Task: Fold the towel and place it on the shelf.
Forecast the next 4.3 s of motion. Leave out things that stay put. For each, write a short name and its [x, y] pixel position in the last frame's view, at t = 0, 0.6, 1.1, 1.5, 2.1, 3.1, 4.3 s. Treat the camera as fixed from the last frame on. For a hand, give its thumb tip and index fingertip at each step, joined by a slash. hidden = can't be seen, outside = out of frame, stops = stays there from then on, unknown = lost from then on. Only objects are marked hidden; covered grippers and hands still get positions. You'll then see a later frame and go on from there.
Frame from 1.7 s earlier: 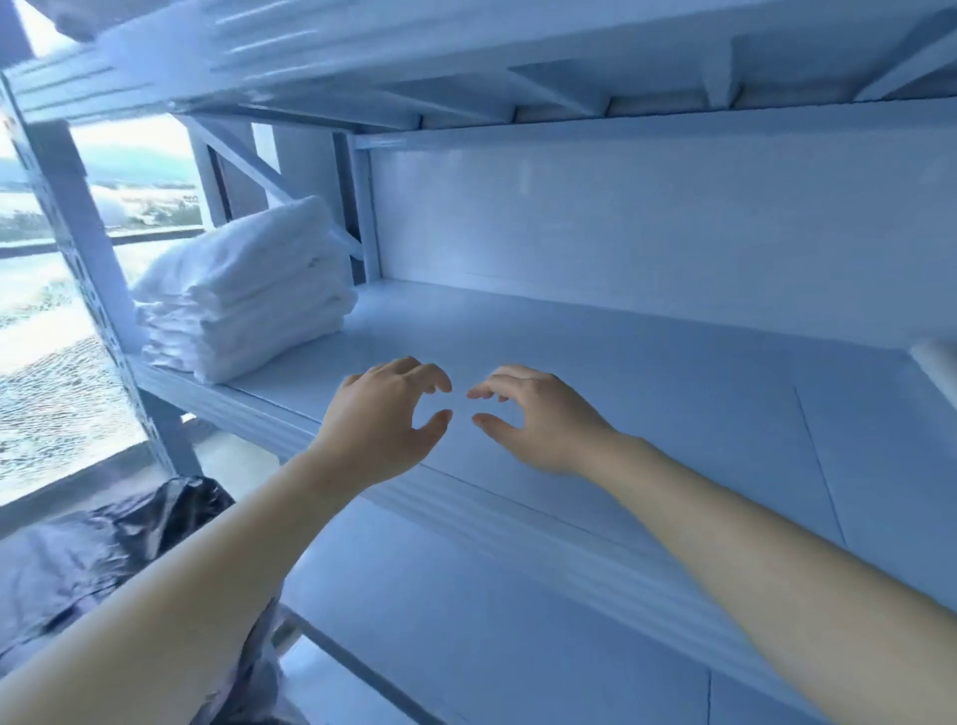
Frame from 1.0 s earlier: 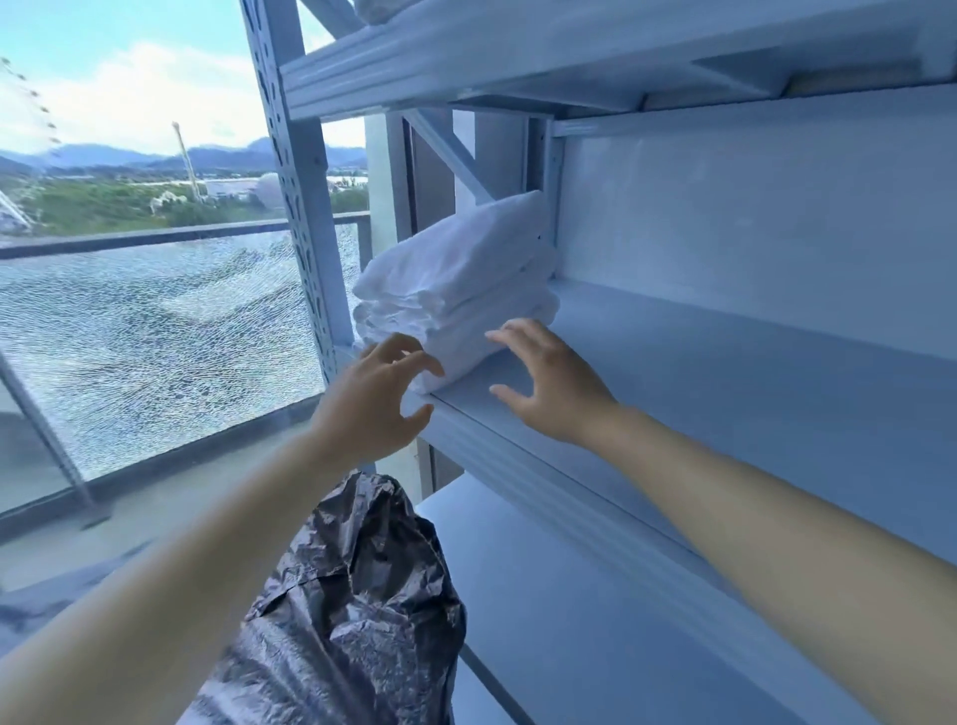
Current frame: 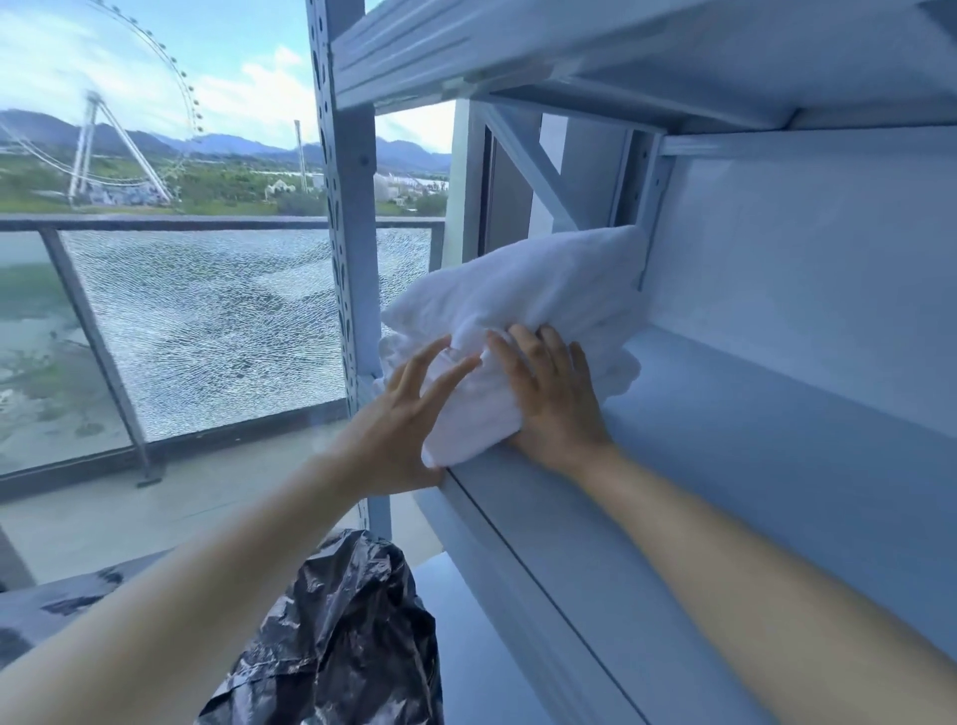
stack of folded white towels: [508, 335] [524, 341] [523, 345] [529, 343] [547, 333] [733, 517] [720, 528]
left hand: [440, 471]/[479, 354] [456, 448]/[502, 360] [459, 476]/[487, 350] [444, 435]/[502, 338] [473, 412]/[526, 337] outside/[668, 625] outside/[654, 585]
right hand: [513, 405]/[499, 333] [548, 423]/[545, 357] [484, 461]/[521, 338] [534, 457]/[538, 343] [564, 434]/[558, 346] outside/[836, 655] outside/[706, 585]

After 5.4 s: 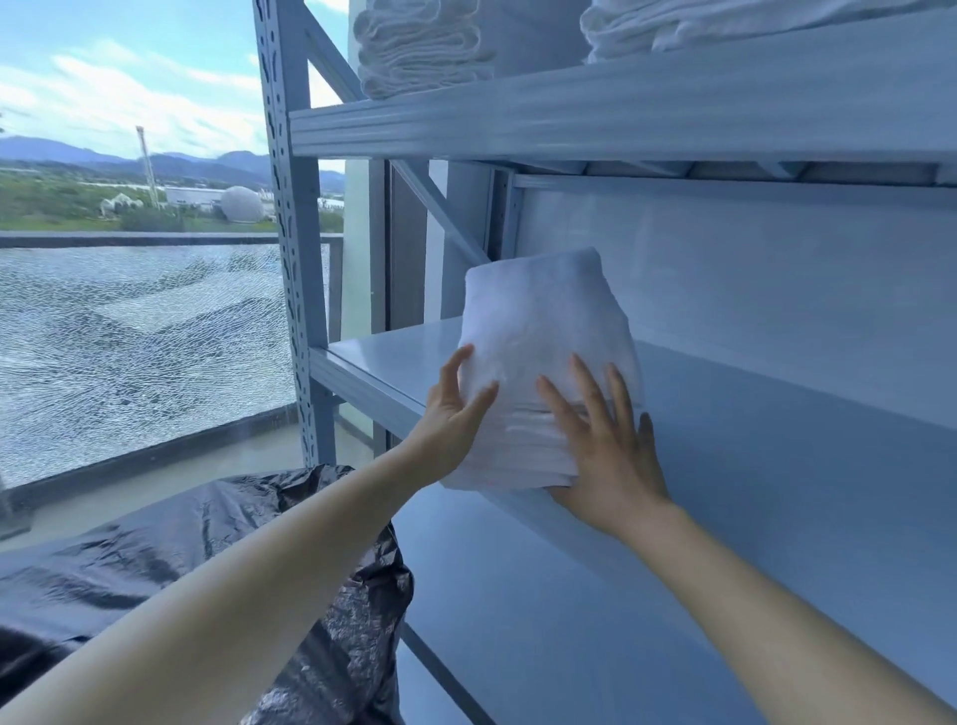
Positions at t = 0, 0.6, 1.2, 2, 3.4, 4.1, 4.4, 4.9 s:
stack of folded white towels: [543, 374] [541, 374] [539, 378] [557, 400] [570, 388] outside outside outside
left hand: [499, 380]/[476, 336] [510, 406]/[471, 342] [422, 482]/[464, 368] [483, 474]/[512, 377] [520, 480]/[559, 398] outside outside [844, 714]/outside
right hand: [544, 475]/[547, 375] [542, 484]/[554, 383] [555, 475]/[564, 371] [608, 533]/[619, 413] [601, 522]/[595, 415] outside outside outside

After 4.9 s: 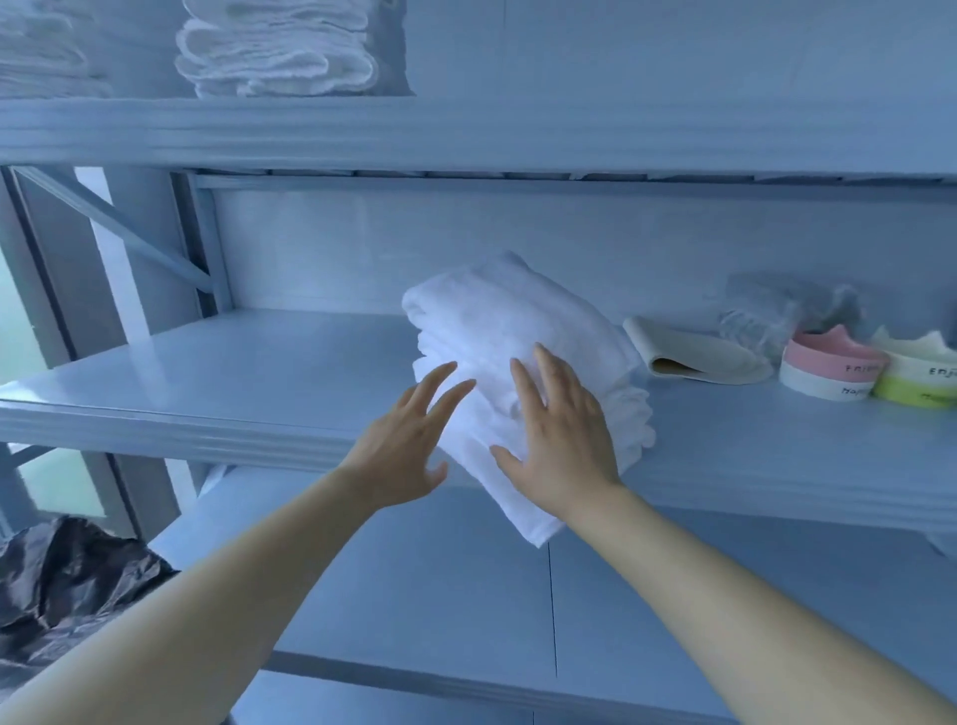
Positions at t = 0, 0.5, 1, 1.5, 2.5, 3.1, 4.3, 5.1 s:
stack of folded white towels: [523, 381] [512, 373] [517, 356] [516, 355] [516, 356] [520, 366] [559, 375] [576, 381]
left hand: [445, 455]/[470, 377] [456, 463]/[506, 356] [475, 441]/[509, 347] [492, 428]/[497, 344] [458, 442]/[512, 358] [475, 465]/[475, 382] [490, 445]/[525, 386] [510, 451]/[558, 386]
right hand: [492, 441]/[516, 358] [545, 438]/[543, 363] [549, 462]/[566, 363] [565, 451]/[567, 349] [568, 472]/[555, 376] [574, 477]/[567, 375] [622, 505]/[584, 410] [653, 496]/[630, 398]

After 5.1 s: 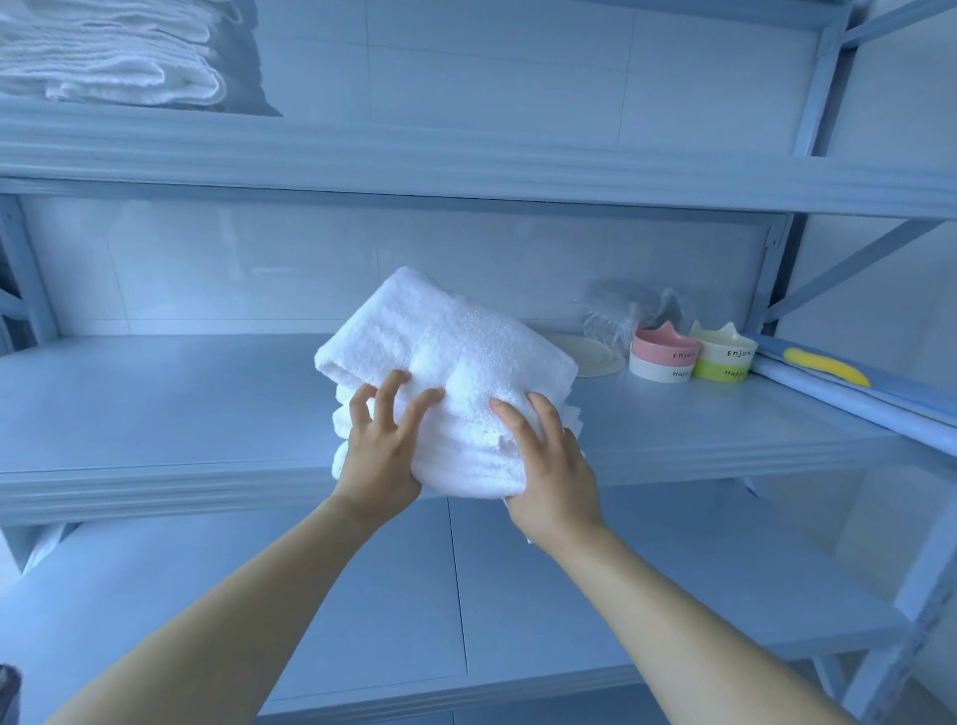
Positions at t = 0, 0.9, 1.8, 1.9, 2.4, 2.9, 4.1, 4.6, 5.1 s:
stack of folded white towels: [450, 387] [594, 394] outside outside outside outside outside [414, 14] [391, 17]
left hand: [396, 460]/[435, 393] [463, 516]/[555, 375] outside outside [381, 80]/outside [394, 137]/outside [411, 67]/outside [364, 56]/outside [360, 65]/outside
right hand: [524, 482]/[496, 398] [754, 542]/[720, 411] outside outside [563, 105]/outside [511, 59]/outside [431, 87]/outside [433, 63]/outside [406, 75]/outside

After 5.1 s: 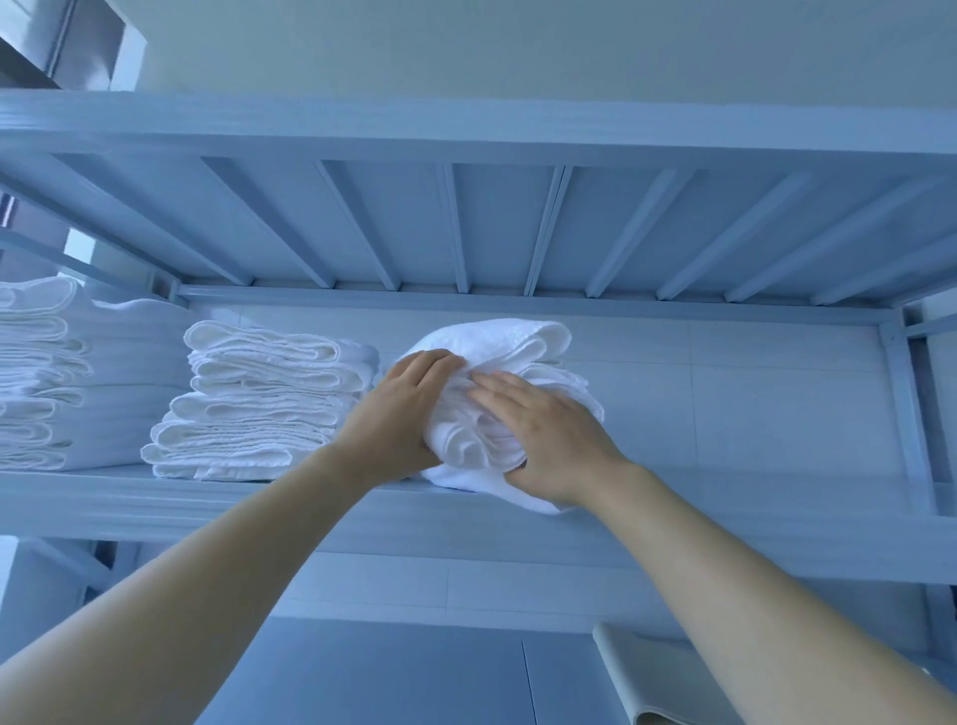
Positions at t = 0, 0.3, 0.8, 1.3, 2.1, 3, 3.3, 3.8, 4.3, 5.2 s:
stack of folded white towels: [490, 411] [462, 407] [471, 412] [465, 423] [368, 416] [324, 417] [296, 416] [292, 415] [280, 420] [298, 416]
left hand: [459, 446]/[461, 361] [415, 449]/[420, 364] [443, 463]/[459, 345] [397, 434]/[445, 396] [298, 422]/[346, 390] [276, 439]/[318, 392] [245, 479]/[260, 384] [217, 469]/[221, 392] [269, 493]/[285, 380] [318, 473]/[330, 378]
right hand: [502, 455]/[465, 385] [480, 475]/[452, 407] [490, 464]/[471, 358] [478, 457]/[473, 382] [379, 444]/[370, 389] [354, 445]/[345, 387] [296, 477]/[322, 380] [268, 478]/[309, 358] [308, 477]/[333, 386] [300, 476]/[335, 366]

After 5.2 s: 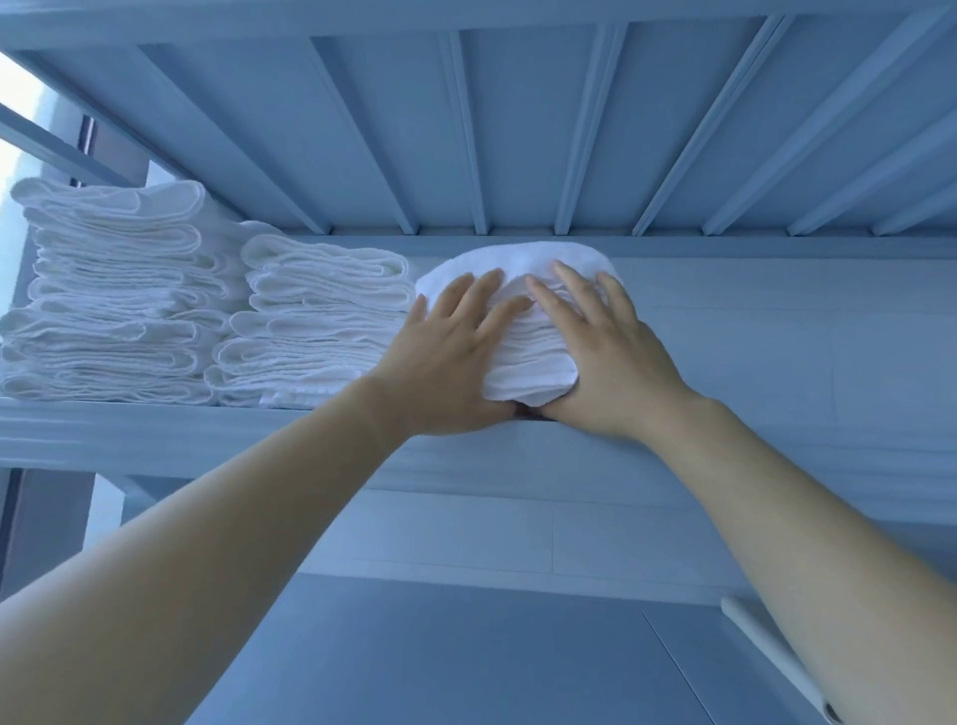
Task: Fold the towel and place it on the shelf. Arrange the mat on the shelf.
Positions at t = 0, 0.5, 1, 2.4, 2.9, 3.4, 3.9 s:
stack of folded white towels: [520, 326] [512, 340] [496, 336] [519, 338] [556, 347] hidden hidden
left hand: [527, 404]/[521, 290] [497, 413]/[505, 315] [446, 405]/[438, 283] [520, 374]/[542, 305] [764, 446]/[744, 378] outside outside
right hand: [509, 407]/[532, 273] [499, 417]/[509, 306] [460, 401]/[490, 294] [513, 391]/[526, 322] [781, 436]/[777, 374] outside outside

